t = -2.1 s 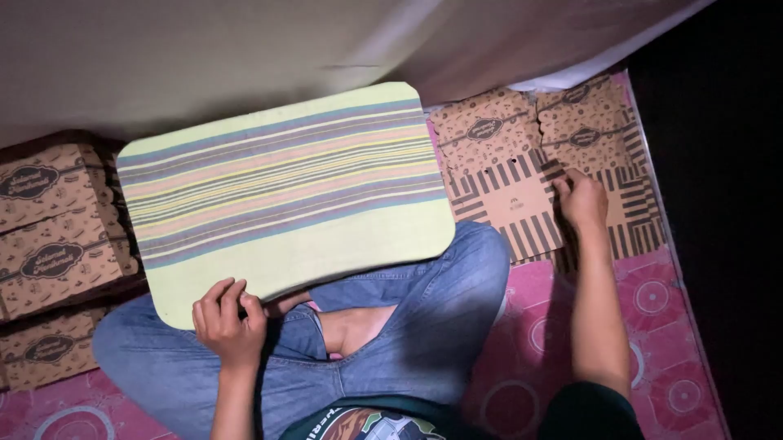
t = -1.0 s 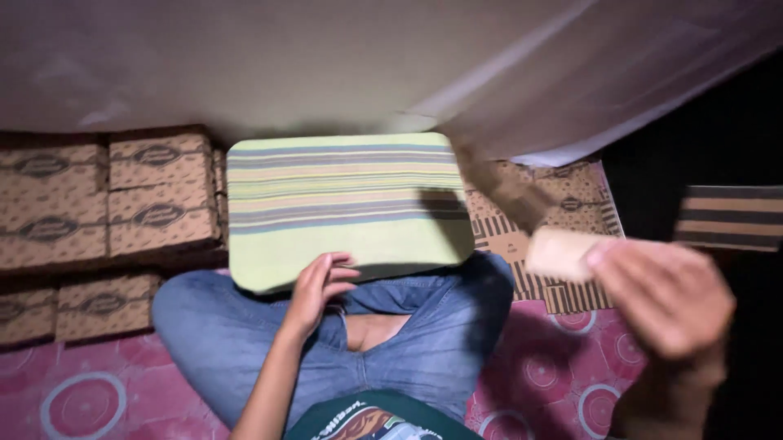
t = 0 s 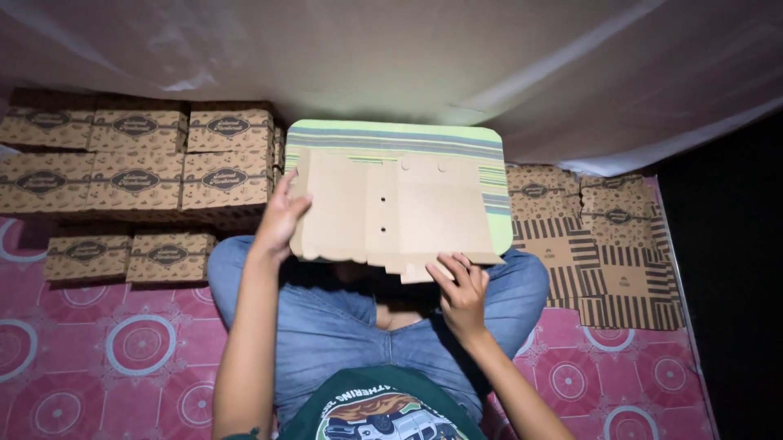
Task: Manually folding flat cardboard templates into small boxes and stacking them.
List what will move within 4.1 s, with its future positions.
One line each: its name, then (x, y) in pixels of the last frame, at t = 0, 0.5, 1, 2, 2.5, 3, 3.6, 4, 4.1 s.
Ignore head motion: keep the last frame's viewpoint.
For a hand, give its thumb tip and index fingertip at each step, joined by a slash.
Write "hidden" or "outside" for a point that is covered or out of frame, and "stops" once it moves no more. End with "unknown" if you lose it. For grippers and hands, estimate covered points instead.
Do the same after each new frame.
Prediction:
brown printed cardboard box template: (391, 213) (385, 205) (373, 203) (397, 221) (386, 206) (383, 193) (386, 190) stops
left hand: (308, 196)/(293, 168) (388, 274)/(381, 218) (371, 263)/(386, 254) (336, 236)/(346, 228) (332, 289)/(335, 274) (332, 270)/(338, 264) (372, 264)/(377, 248) (357, 251)/(363, 246) (346, 251)/(351, 245)
right hand: (441, 274)/(424, 266) (454, 265)/(453, 266) (445, 278)/(448, 270) (413, 304)/(411, 303) (366, 299)/(371, 291) (431, 289)/(450, 273) (390, 273)/(385, 255) (404, 254)/(397, 246) (421, 255)/(412, 249)

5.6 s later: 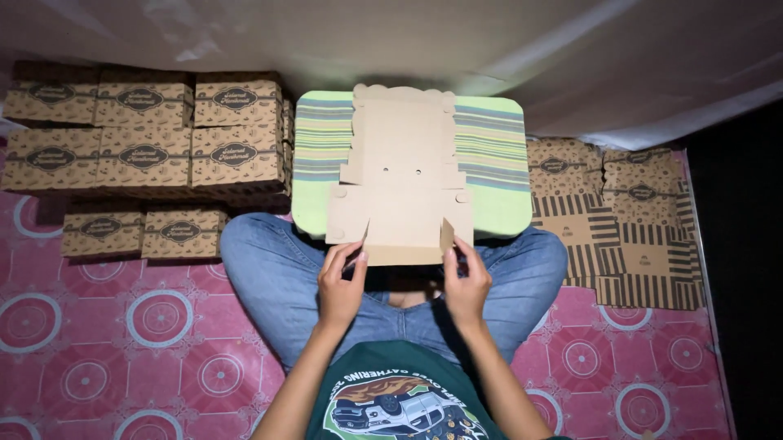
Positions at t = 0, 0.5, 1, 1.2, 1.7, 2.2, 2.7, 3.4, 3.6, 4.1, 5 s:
left hand: (365, 253)/(363, 242) (369, 235)/(362, 227) (369, 233)/(362, 225) (351, 241)/(338, 236) (354, 236)/(358, 230) (366, 233)/(369, 235) (363, 233)/(368, 234) (360, 233)/(364, 234) (363, 234)/(365, 239) (372, 241)/(367, 239) (458, 254)/(443, 223)
right hand: (447, 251)/(453, 238) (454, 229)/(457, 220) (367, 253)/(373, 240) (366, 243)/(369, 234) (366, 242)/(369, 232) (368, 244)/(367, 239) (369, 244)/(367, 239) (370, 250)/(368, 244) (375, 247)/(373, 240) (376, 238)/(370, 231) (464, 239)/(475, 225)

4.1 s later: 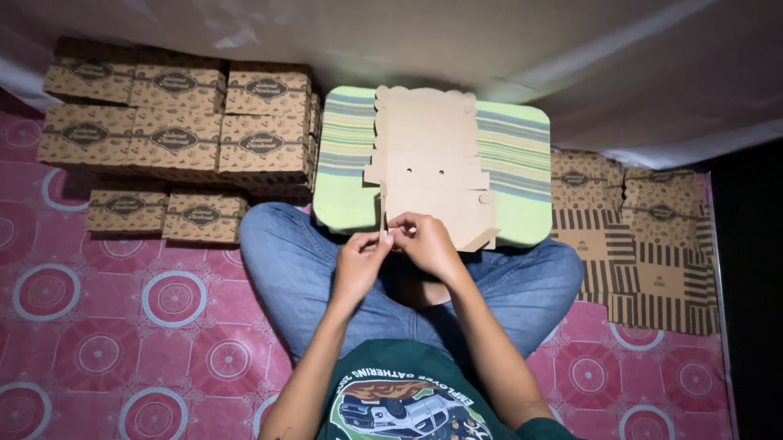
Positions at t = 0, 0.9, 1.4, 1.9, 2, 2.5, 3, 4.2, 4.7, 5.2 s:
left hand: (391, 240)/(386, 237) (476, 259)/(464, 227) (461, 243)/(455, 226) (456, 243)/(454, 228) (455, 243)/(454, 228) (452, 243)/(450, 230) (449, 243)/(449, 230) (434, 238)/(429, 219) (381, 199)/(364, 164) (390, 201)/(394, 165)
right hand: (395, 237)/(390, 230) (480, 244)/(492, 231) (462, 234)/(474, 220) (456, 235)/(468, 225) (458, 234)/(469, 226) (454, 234)/(464, 224) (457, 235)/(458, 233) (480, 226)/(484, 218) (453, 200)/(480, 172) (452, 204)/(452, 162)

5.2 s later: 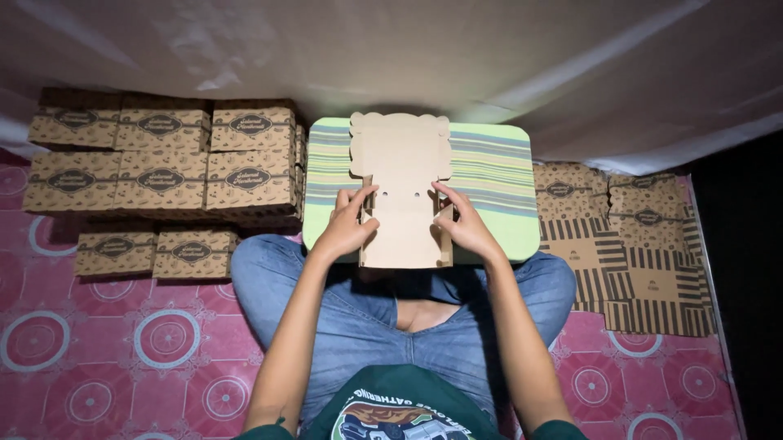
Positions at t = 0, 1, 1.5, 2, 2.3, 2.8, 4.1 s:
brown printed cardboard box template: (401, 193) (408, 210) (408, 213) (399, 215) (400, 212) (403, 211) (407, 211)
left hand: (374, 225)/(376, 189) (398, 210)/(399, 200) (395, 207)/(389, 205) (368, 240)/(360, 200) (363, 236)/(361, 198) (362, 217)/(345, 195) (369, 226)/(366, 214)
right hand: (434, 223)/(432, 183) (442, 209)/(442, 200) (441, 211)/(442, 204) (427, 210)/(427, 206) (363, 222)/(365, 216) (375, 220)/(371, 216) (378, 228)/(375, 222)

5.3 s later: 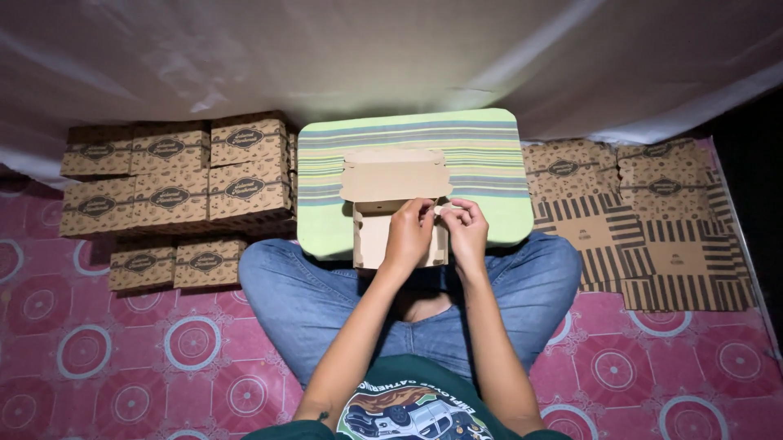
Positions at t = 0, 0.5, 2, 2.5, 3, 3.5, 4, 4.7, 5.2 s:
left hand: (432, 214)/(432, 206) (431, 222)/(435, 211) (334, 175)/(327, 167) (355, 166)/(352, 158) (371, 181)/(372, 175) (376, 186)/(378, 180) (377, 190)/(379, 184) (371, 200)/(374, 189) (371, 200)/(373, 188)
right hand: (443, 213)/(451, 201) (436, 214)/(443, 205) (433, 178)/(440, 161) (396, 149)/(396, 163) (390, 175)/(389, 168) (387, 191)/(385, 184) (392, 194)/(384, 190) (380, 202)/(387, 196) (387, 202)/(390, 195)

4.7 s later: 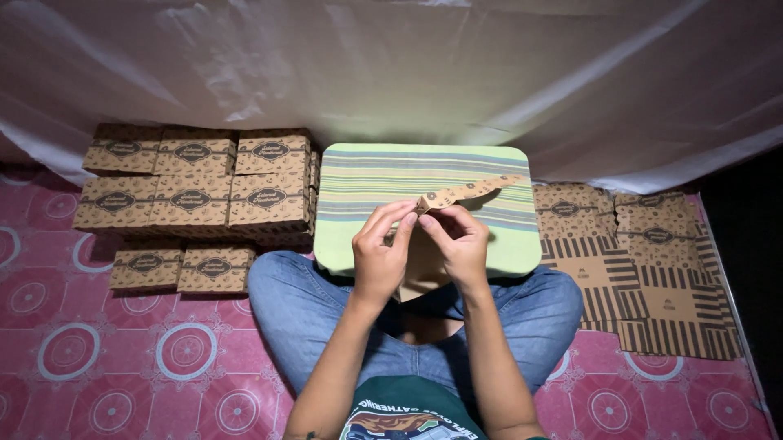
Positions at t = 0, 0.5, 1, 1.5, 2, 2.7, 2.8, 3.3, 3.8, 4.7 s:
brown printed cardboard box template: (437, 232) (434, 234) (435, 234) (436, 233) (440, 244) (420, 264) (427, 262) (422, 264) (415, 276) (419, 275)
left hand: (415, 214)/(419, 204) (414, 215)/(417, 203) (415, 217)/(419, 206) (421, 219)/(413, 199) (400, 210)/(401, 196) (365, 202)/(360, 189) (377, 211)/(364, 213) (430, 251)/(430, 245) (400, 237)/(401, 242) (426, 246)/(427, 239)
right hand: (418, 219)/(424, 213) (423, 219)/(426, 213) (420, 218)/(423, 211) (425, 212)/(424, 208) (411, 218)/(405, 212) (484, 240)/(489, 235) (486, 242)/(486, 239) (439, 254)/(438, 250) (420, 253)/(421, 251) (437, 240)/(438, 241)

